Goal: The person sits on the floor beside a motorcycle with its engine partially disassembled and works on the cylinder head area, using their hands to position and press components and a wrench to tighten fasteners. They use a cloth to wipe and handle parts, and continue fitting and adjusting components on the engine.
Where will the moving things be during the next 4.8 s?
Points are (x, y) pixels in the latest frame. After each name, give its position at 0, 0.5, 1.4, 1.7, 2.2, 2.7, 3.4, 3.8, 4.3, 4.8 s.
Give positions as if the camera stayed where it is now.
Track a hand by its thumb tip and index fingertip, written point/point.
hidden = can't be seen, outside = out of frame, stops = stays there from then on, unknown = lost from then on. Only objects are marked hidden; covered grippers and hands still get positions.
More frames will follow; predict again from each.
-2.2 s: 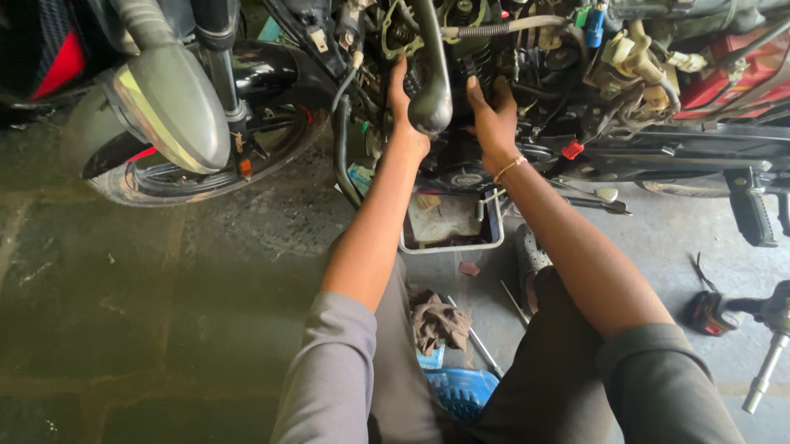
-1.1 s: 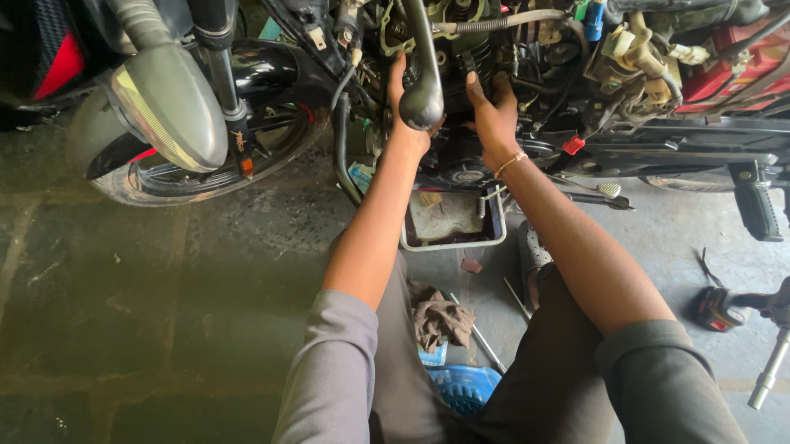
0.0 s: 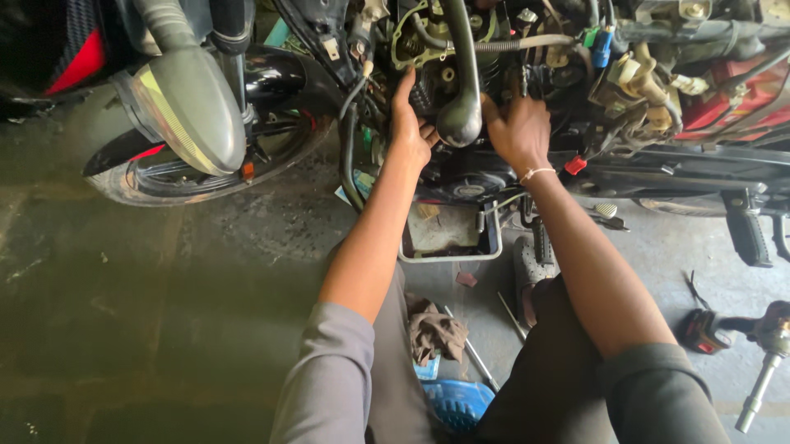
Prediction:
black finned engine cylinder head: (452, 62) (432, 56) (412, 86) (406, 87) (404, 76) (410, 72) (368, 57) (357, 58) (369, 64) (384, 61)
left hand: (412, 61)/(435, 82) (389, 62)/(397, 84) (366, 87)/(398, 96) (357, 89)/(390, 96) (363, 72)/(397, 94) (371, 78)/(390, 92) (321, 60)/(347, 83) (316, 64)/(338, 83) (331, 72)/(350, 94) (344, 70)/(361, 91)
right hand: (483, 98)/(510, 68) (440, 123)/(468, 45) (424, 158)/(444, 92) (416, 159)/(434, 93) (407, 142)/(428, 71) (420, 149)/(438, 77) (400, 162)/(398, 101) (407, 158)/(408, 96) (397, 159)/(395, 99) (405, 157)/(405, 96)

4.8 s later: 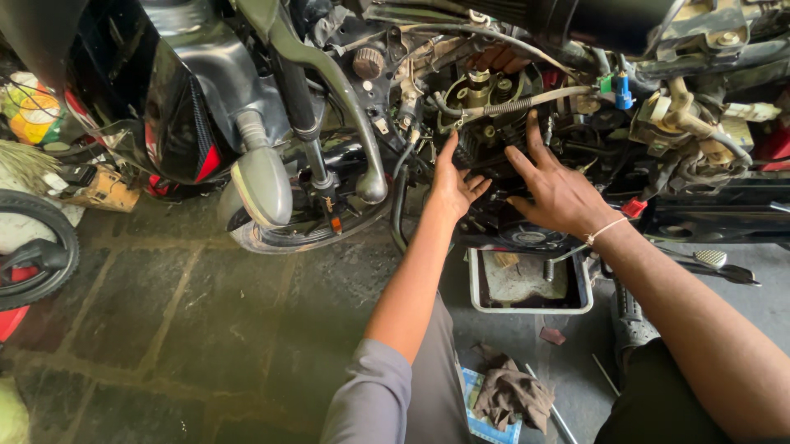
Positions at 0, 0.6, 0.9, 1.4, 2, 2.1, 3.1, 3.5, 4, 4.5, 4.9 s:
black finned engine cylinder head: (489, 120) (500, 113) (497, 108) (502, 102) (512, 101) (515, 101) (526, 99) stops
left hand: (453, 133)/(470, 148) (461, 125)/(483, 138) (459, 118)/(480, 134) (465, 110)/(483, 128) (477, 108)/(484, 130) (479, 108)/(484, 133) (490, 107)/(488, 131) (493, 104)/(487, 131) (493, 103)/(490, 128) (494, 100)/(511, 121) (495, 102)/(509, 122)
right hand: (513, 203)/(510, 147) (517, 201)/(517, 141) (513, 194)/(513, 135) (521, 187)/(520, 128) (532, 187)/(535, 124) (536, 187)/(538, 125) (545, 187)/(546, 125) (546, 187)/(548, 123) (546, 185)/(548, 121) (540, 184)/(546, 122) (537, 183)/(543, 121)

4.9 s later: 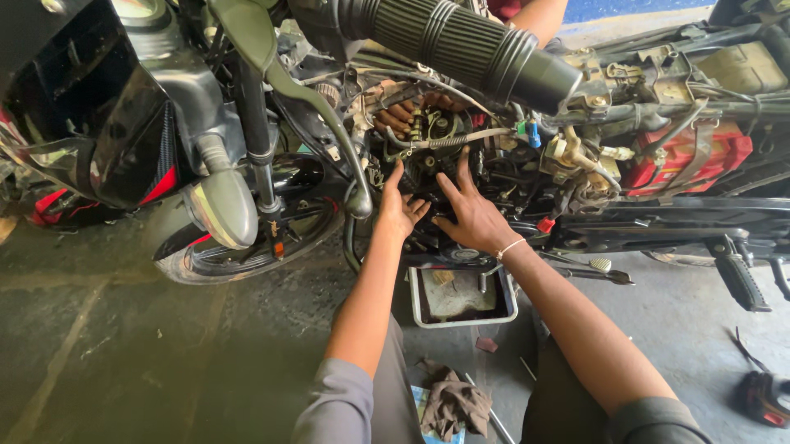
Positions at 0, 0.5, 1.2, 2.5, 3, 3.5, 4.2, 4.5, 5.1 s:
black finned engine cylinder head: (430, 149) (433, 152) (436, 156) (440, 159) (440, 161) (441, 164) (441, 180) (438, 179) (434, 177)
left hand: (401, 154)/(416, 169) (404, 155)/(417, 173) (408, 158)/(413, 178) (409, 160)/(406, 184) (435, 173)/(403, 161) (429, 148)/(416, 152) (407, 183)/(397, 190) (408, 177)/(399, 184) (404, 176)/(396, 180)
right hand: (437, 223)/(439, 171) (439, 225)/(441, 173) (443, 228)/(445, 176) (446, 232)/(449, 179) (446, 234)/(447, 180) (437, 239)/(438, 189) (433, 250)/(433, 200) (434, 250)/(432, 199) (427, 246)/(428, 196)

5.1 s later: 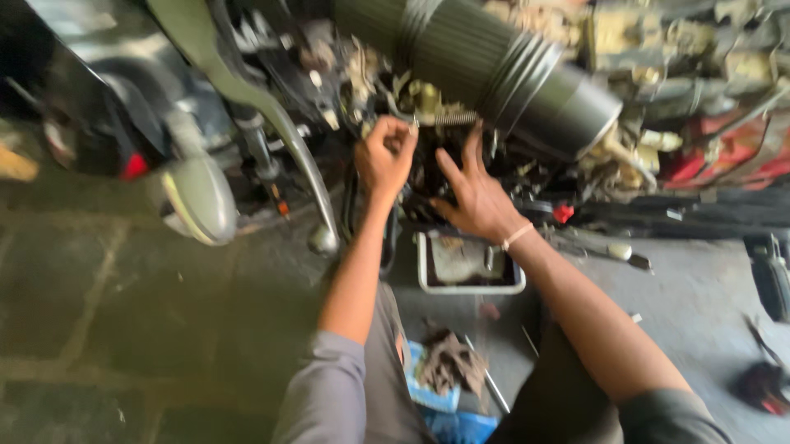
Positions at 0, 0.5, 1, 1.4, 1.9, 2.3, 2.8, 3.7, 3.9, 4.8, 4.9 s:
black finned engine cylinder head: (444, 131) (437, 131) (428, 131) stops
left hand: (413, 127)/(405, 131) (370, 146)/(362, 140) (343, 160)/(333, 149) (352, 162)/(340, 148) (351, 163)/(340, 150) (352, 163)/(342, 150) (353, 164)/(343, 152) (364, 166)/(354, 152) (366, 166)/(356, 152) (378, 169)/(372, 157) (380, 171)/(374, 158)
right hand: (435, 204)/(438, 150) (425, 209)/(424, 152) (408, 264)/(402, 194) (397, 271)/(388, 198) (391, 269)/(381, 197) (388, 264)/(380, 196) (390, 268)/(381, 200) (422, 223)/(423, 162) (424, 221)/(423, 164) (412, 210)/(421, 153) (412, 210)/(421, 152)

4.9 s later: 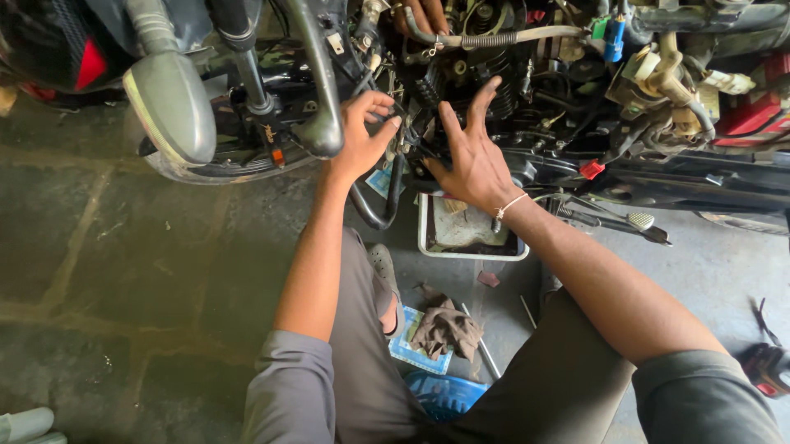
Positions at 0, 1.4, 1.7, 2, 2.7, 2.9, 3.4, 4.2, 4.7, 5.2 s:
left hand: (397, 120)/(391, 104) (401, 127)/(394, 106) (405, 131)/(397, 107) (407, 132)/(398, 108) (406, 133)/(398, 109) (406, 133)/(397, 109) (407, 138)/(398, 113) (422, 137)/(399, 90) (456, 115)/(416, 78) (453, 115)/(425, 89)
right hand: (430, 165)/(445, 100) (426, 163)/(446, 98) (430, 163)/(450, 100) (431, 163)/(453, 99) (431, 163)/(452, 100) (431, 164)/(452, 100) (432, 164)/(452, 101) (443, 163)/(460, 103) (451, 160)/(459, 103) (471, 145)/(483, 108)

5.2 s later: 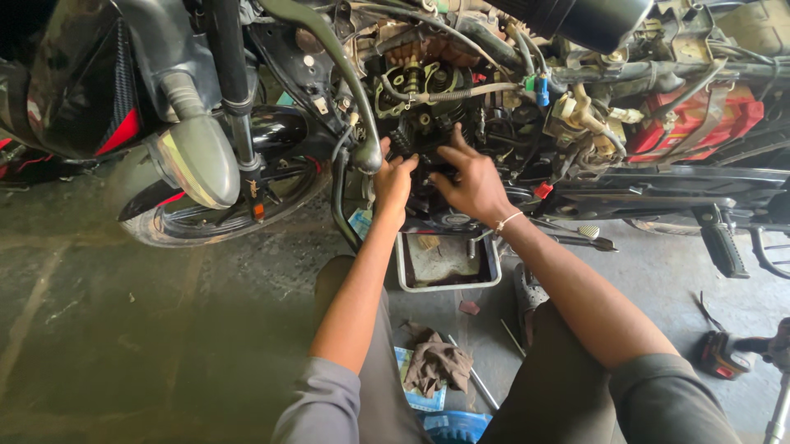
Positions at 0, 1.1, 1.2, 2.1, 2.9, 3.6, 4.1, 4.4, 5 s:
left hand: (416, 156)/(388, 137) (408, 172)/(397, 143) (408, 172)/(392, 140) (411, 169)/(392, 140) (415, 166)/(394, 140) (418, 165)/(402, 149) (423, 167)/(400, 144) (423, 164)/(402, 144) (423, 159)/(413, 151)
right hand: (435, 178)/(441, 147) (453, 150)/(460, 135) (453, 151)/(459, 135) (456, 151)/(465, 133) (454, 154)/(464, 135) (465, 149)/(479, 123) (452, 161)/(461, 139) (454, 164)/(461, 143) (452, 168)/(459, 142)

